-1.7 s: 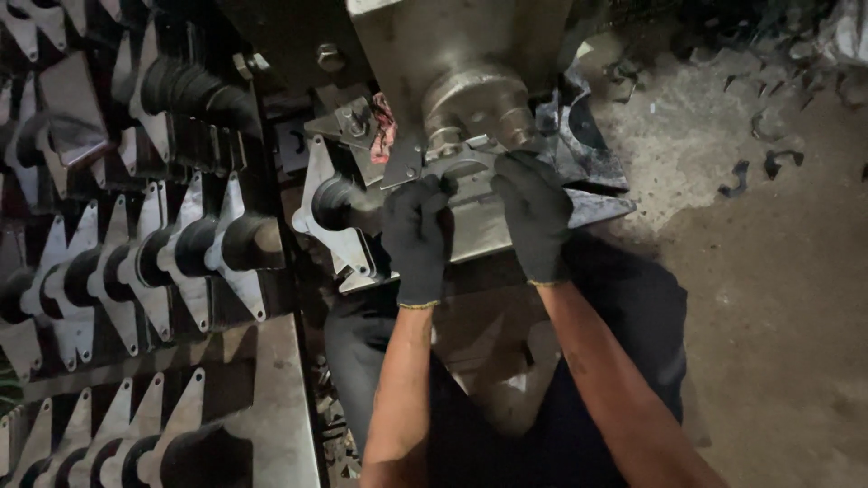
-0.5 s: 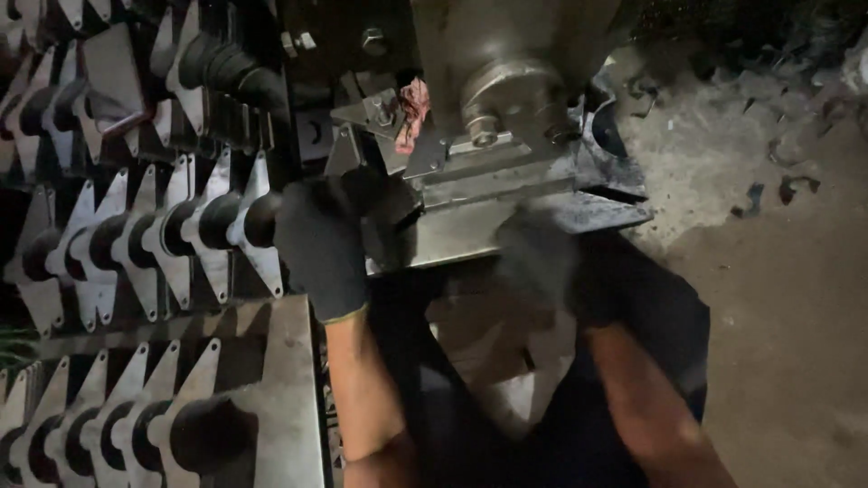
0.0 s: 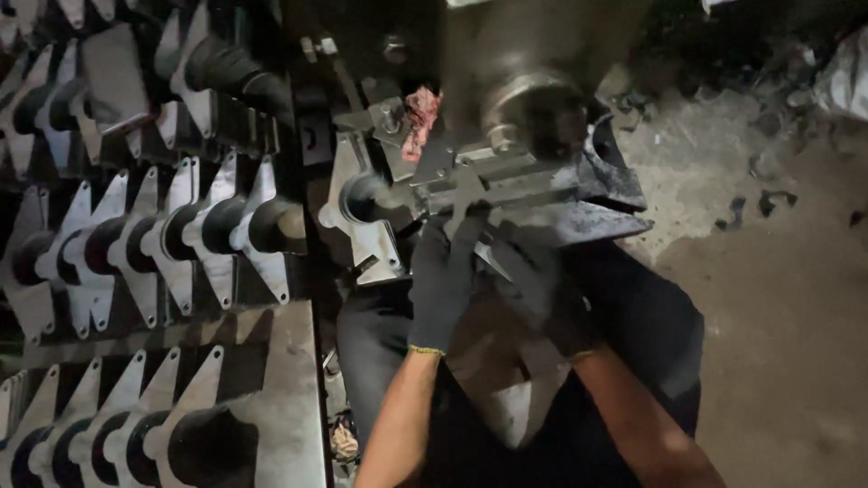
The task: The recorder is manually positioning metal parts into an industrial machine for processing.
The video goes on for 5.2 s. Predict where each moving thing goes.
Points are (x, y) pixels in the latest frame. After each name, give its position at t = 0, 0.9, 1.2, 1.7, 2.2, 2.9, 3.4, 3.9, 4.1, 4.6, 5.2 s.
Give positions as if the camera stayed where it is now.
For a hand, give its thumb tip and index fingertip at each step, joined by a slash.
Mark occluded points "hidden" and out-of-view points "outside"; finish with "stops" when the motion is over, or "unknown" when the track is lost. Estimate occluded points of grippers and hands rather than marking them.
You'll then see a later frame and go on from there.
flat winged metal bracket: (458, 217) (456, 200) (456, 193) (493, 187) (495, 216) (503, 208) (532, 168) (482, 197) (488, 189) (505, 171) (508, 186)
left hand: (472, 225)/(467, 219) (471, 249)/(472, 243) (461, 246)/(443, 220) (478, 206)/(466, 189) (470, 239)/(469, 219) (481, 243)/(478, 227) (515, 184)/(517, 157) (497, 231)/(480, 193) (493, 229)/(479, 186) (468, 207)/(457, 199) (466, 209)/(456, 192)
right hand: (502, 259)/(498, 240) (486, 213)/(480, 221) (496, 204)/(485, 206) (554, 199)/(523, 184) (490, 225)/(481, 208) (485, 215)/(488, 198) (536, 203)/(553, 174) (521, 213)/(532, 174) (516, 223)/(527, 177) (535, 197)/(539, 171) (530, 200)/(535, 190)

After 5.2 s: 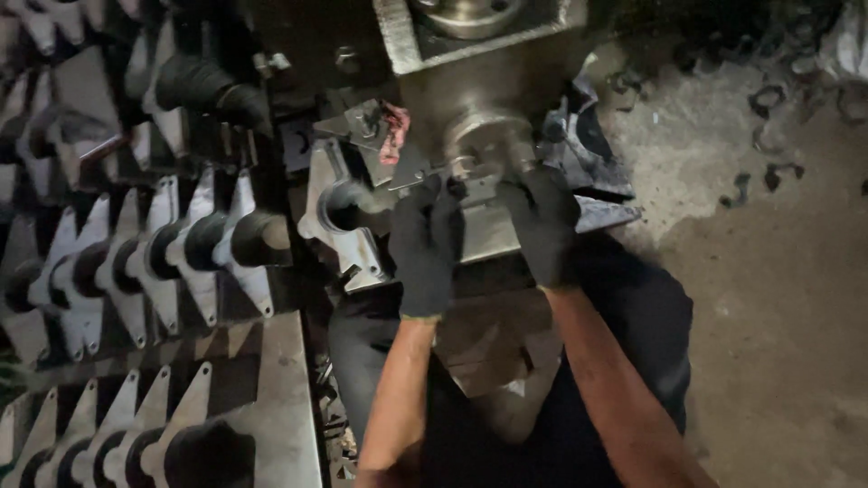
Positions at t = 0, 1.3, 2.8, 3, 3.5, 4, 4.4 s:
flat winged metal bracket: (312, 221) (387, 245) (428, 197) (463, 184) (475, 215) (492, 207) (503, 195)
left hand: (440, 204)/(429, 188) (352, 211)/(351, 216) (445, 259)/(432, 241) (435, 224)/(421, 181) (420, 210)/(413, 196) (467, 222)/(464, 199) (470, 231)/(477, 217)
right hand: (506, 190)/(511, 180) (445, 263)/(436, 258) (467, 196)/(461, 211) (497, 216)/(477, 223) (511, 206)/(497, 186) (475, 203)/(476, 185) (473, 204)/(472, 186)

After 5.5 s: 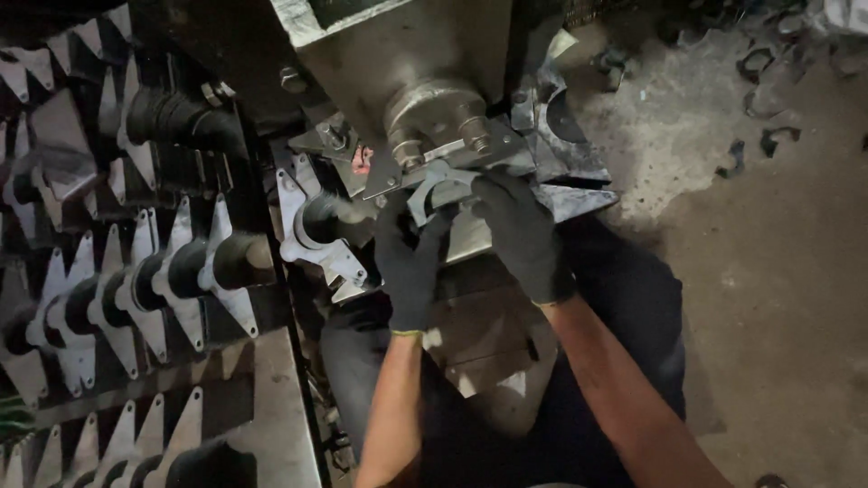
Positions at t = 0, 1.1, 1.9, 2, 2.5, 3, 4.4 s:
flat winged metal bracket: (293, 244) (293, 244) (300, 231) (302, 237) (295, 229) (426, 222) (410, 210)
left hand: (439, 216)/(414, 196) (371, 249)/(344, 224) (305, 224)/(295, 254) (306, 227)/(296, 256) (283, 233)/(272, 238) (419, 233)/(412, 223) (362, 237)/(297, 223)
right hand: (473, 210)/(474, 188) (481, 193)/(485, 169) (457, 222)/(459, 226) (460, 223)/(460, 227) (452, 238)/(449, 232) (466, 280)/(447, 255) (436, 223)/(431, 228)

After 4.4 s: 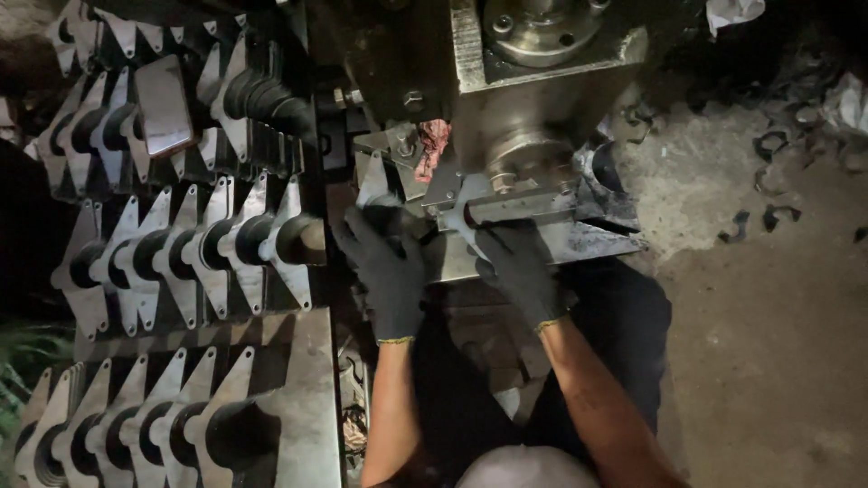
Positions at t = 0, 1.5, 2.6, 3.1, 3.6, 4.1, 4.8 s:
flat winged metal bracket: (457, 217) (478, 226) (512, 230) (527, 201) (496, 197) (498, 195) hidden
flat winged metal bracket: (364, 203) (364, 203) (364, 203) (364, 203) (364, 203) (364, 203) (333, 221)
left hand: (404, 234)/(346, 207) (471, 237)/(471, 227) (493, 281)/(491, 263) (512, 223)/(514, 191) (457, 232)/(448, 213) (460, 231)/(452, 213) (327, 223)/(322, 228)
right hand: (480, 235)/(472, 239) (507, 262)/(512, 260) (500, 229)/(518, 192) (525, 237)/(543, 211) (530, 225)/(530, 204) (519, 221)/(524, 202) (543, 204)/(546, 184)

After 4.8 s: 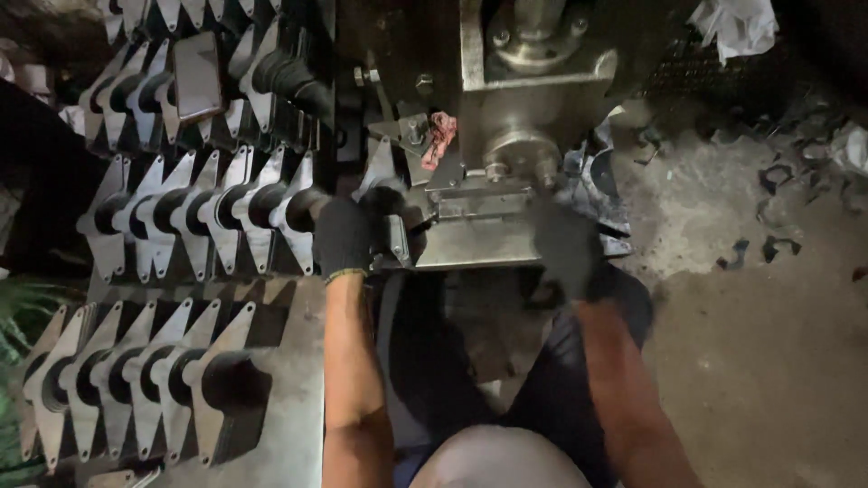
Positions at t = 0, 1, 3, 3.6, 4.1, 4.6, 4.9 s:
flat winged metal bracket: (361, 201) (351, 202) (499, 208) (509, 239) (517, 219) (560, 194) (527, 199)
left hand: (353, 204)/(348, 209) (346, 182)/(336, 191) (499, 226)/(484, 192) (488, 258)/(490, 237) (496, 257)/(497, 247) (542, 218)/(561, 194) (524, 223)/(506, 191)
right hand: (560, 207)/(565, 188) (477, 271)/(473, 274) (553, 224)/(531, 207) (509, 241)/(503, 226) (503, 231)/(506, 216) (553, 234)/(567, 212) (543, 236)/(558, 209)

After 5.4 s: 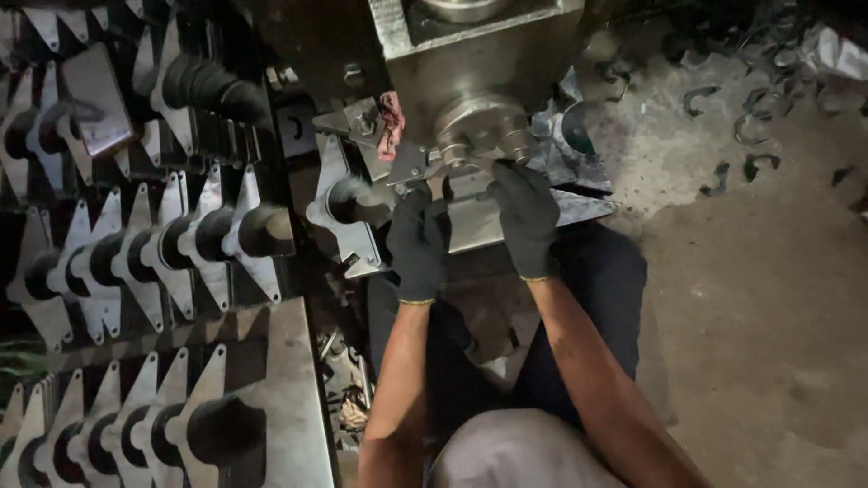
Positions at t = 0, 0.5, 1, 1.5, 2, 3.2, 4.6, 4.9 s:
flat winged metal bracket: (464, 161) (469, 161) (465, 180) hidden hidden hidden hidden hidden
flat winged metal bracket: (320, 210) (320, 210) (320, 210) (311, 209) (421, 211) (428, 200) (452, 215) (452, 207)
left hand: (432, 210)/(426, 196) (432, 207)/(428, 197) (431, 206)/(427, 194) (307, 193)/(298, 206) (417, 208)/(418, 225) (427, 245)/(410, 218) (432, 232)/(430, 215) (438, 234)/(440, 221)
right hand: (497, 189)/(498, 167) (499, 190)/(499, 169) (488, 183)/(496, 172) (549, 151)/(553, 146) (471, 267)/(452, 230) (462, 224)/(446, 201) (441, 221)/(432, 208) (441, 207)/(449, 177)

